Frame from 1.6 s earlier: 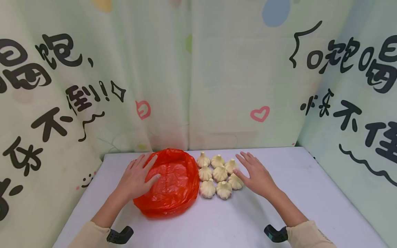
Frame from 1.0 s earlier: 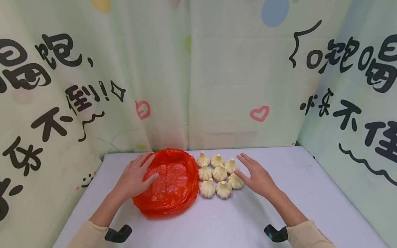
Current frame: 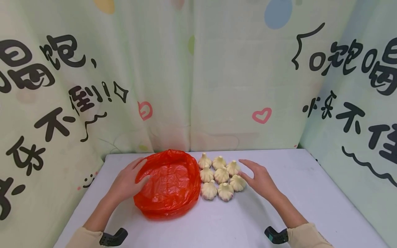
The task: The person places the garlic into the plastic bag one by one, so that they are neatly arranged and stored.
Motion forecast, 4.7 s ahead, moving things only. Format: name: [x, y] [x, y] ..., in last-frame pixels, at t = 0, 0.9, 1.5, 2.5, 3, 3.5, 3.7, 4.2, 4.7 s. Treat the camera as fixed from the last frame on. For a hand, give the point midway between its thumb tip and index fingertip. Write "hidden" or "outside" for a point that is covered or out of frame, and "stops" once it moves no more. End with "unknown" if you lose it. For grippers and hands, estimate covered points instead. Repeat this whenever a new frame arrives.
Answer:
white garlic bulb: [238, 183] [238, 183] [238, 183] [237, 182] [238, 181] [238, 178] [237, 175] [229, 168] [219, 165]
right hand: [244, 167] [243, 173] [243, 176] [242, 177] [244, 175] [244, 171] [244, 169] [235, 160] [226, 158]

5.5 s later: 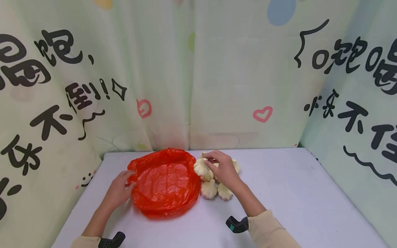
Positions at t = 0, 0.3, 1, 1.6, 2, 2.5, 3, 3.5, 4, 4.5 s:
white garlic bulb: [202, 167] [196, 168] [188, 171] [184, 173] [182, 174] [183, 177] [183, 179] stops
right hand: [208, 159] [203, 161] [195, 164] [190, 166] [189, 167] [189, 169] [188, 171] [188, 174] [191, 171] [209, 169]

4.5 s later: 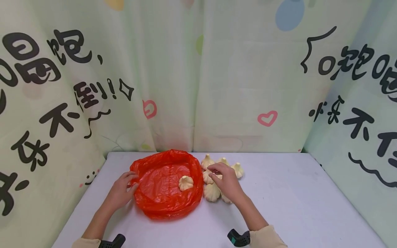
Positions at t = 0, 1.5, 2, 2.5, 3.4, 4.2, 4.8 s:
white garlic bulb: [226, 196] [226, 196] [228, 197] [229, 197] [229, 195] [227, 187] [226, 184]
right hand: [213, 171] [232, 184] [232, 186] [232, 186] [234, 182] [231, 177] [228, 174]

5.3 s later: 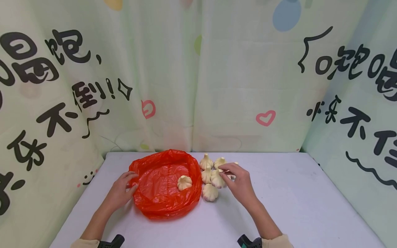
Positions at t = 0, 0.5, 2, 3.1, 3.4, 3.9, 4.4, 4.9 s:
white garlic bulb: [218, 178] [211, 178] [190, 179] [180, 181] [177, 182] [174, 184] [173, 185] [172, 187]
right hand: [223, 170] [216, 170] [196, 170] [185, 172] [182, 174] [180, 175] [178, 177] [178, 179]

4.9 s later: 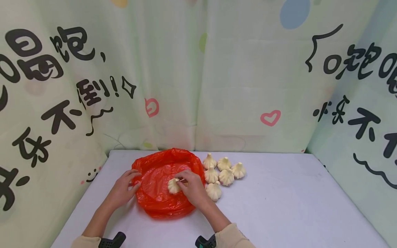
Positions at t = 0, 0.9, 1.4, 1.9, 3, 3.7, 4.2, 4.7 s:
right hand: [181, 179] [184, 181] [193, 175] [203, 170] [236, 162] [244, 162] stops

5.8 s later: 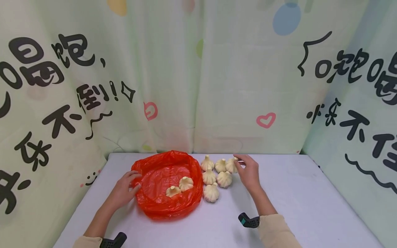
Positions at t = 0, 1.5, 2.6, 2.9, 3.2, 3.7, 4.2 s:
white garlic bulb: [232, 165] [208, 165] [192, 167] [186, 169] [181, 172] [175, 173] [168, 175]
right hand: [239, 157] [215, 156] [199, 158] [193, 160] [188, 162] [181, 164] [175, 166]

